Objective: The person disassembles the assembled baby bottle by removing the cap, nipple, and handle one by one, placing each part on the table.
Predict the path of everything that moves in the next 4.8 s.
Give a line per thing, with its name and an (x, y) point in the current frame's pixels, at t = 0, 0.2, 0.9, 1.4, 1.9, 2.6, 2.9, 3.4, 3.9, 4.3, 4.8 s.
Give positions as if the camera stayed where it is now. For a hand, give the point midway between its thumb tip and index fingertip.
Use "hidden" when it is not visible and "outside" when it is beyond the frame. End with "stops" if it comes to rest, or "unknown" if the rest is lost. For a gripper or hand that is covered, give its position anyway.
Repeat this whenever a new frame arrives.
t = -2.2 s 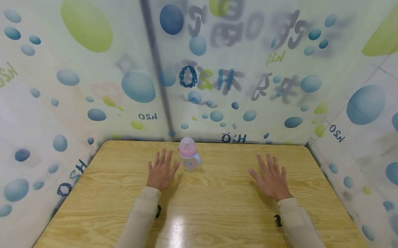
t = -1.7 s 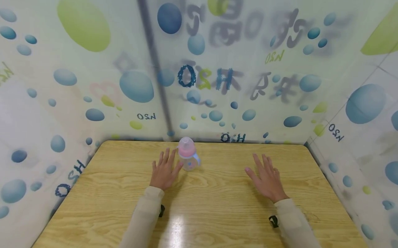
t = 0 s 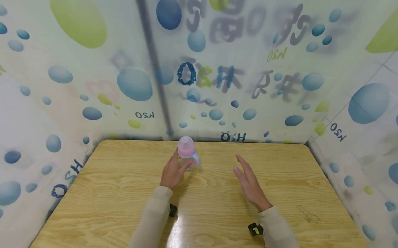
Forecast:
clear baby bottle body: (188, 163) (188, 163) (196, 167) (205, 172) (212, 177) (213, 180) (213, 180) (212, 180) (211, 178) stops
clear dome bottle cap: (186, 142) (186, 142) (196, 145) (209, 147) (220, 153) (223, 158) (224, 160) (225, 160) (227, 160) (237, 158) (241, 164)
nipple with pink collar: (187, 149) (187, 150) (195, 153) (207, 155) (217, 161) stops
light blue bottle handle ring: (193, 156) (193, 156) (199, 160) (209, 164) (217, 170) (217, 173) (216, 173) stops
left hand: (182, 153) (183, 152) (190, 156) (202, 159) (209, 165) (210, 168) (211, 169) (211, 169) (211, 169) stops
right hand: (233, 161) (231, 161) (226, 163) (225, 161) (223, 160) (220, 160) (219, 161) (219, 161) (222, 161) (233, 158) (237, 164)

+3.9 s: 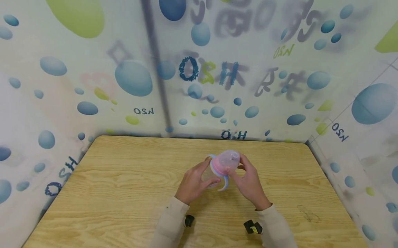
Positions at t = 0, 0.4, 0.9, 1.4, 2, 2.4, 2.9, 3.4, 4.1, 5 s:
clear dome bottle cap: (230, 159) (240, 158) (244, 164) (241, 170) (239, 174) (239, 177) (239, 178) (239, 179) (239, 181) hidden
right hand: (225, 160) (236, 158) (239, 163) (236, 168) (234, 174) (235, 176) (235, 177) (236, 179) (237, 181) (227, 161)

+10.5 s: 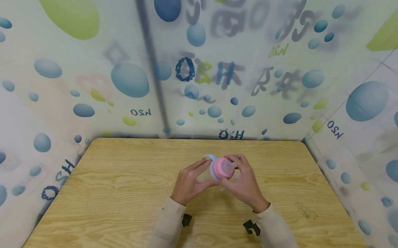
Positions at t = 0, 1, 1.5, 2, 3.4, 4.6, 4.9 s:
nipple with pink collar: (225, 167) (223, 165) (221, 163) (222, 163) (236, 160) (254, 171) (255, 173)
right hand: (217, 167) (222, 161) (218, 165) (216, 167) (231, 160) (250, 170) (250, 173)

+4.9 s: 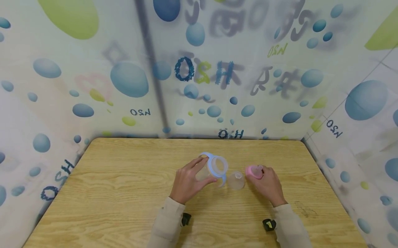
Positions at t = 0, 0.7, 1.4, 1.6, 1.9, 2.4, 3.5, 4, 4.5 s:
clear baby bottle body: (208, 172) (208, 171) (208, 171) (208, 171) (209, 173) (211, 176) (215, 177) (216, 175) (215, 173)
light blue bottle handle ring: (216, 166) (216, 166) (216, 166) (216, 166) (216, 164) (218, 166) (222, 168) (231, 162) (249, 158)
right hand: (250, 172) (249, 176) (250, 176) (252, 172) (240, 168) (221, 174) (218, 176) (226, 169) (243, 163)

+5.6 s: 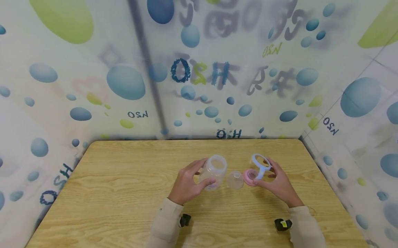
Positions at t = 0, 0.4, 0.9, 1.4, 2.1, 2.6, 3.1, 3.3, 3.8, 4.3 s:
light blue bottle handle ring: (261, 165) (263, 167) (263, 169) (263, 170) (262, 173) stops
right hand: (256, 168) (258, 170) (258, 172) (258, 174) (256, 176) (256, 176) (256, 176) (255, 170) (222, 165) (217, 168)

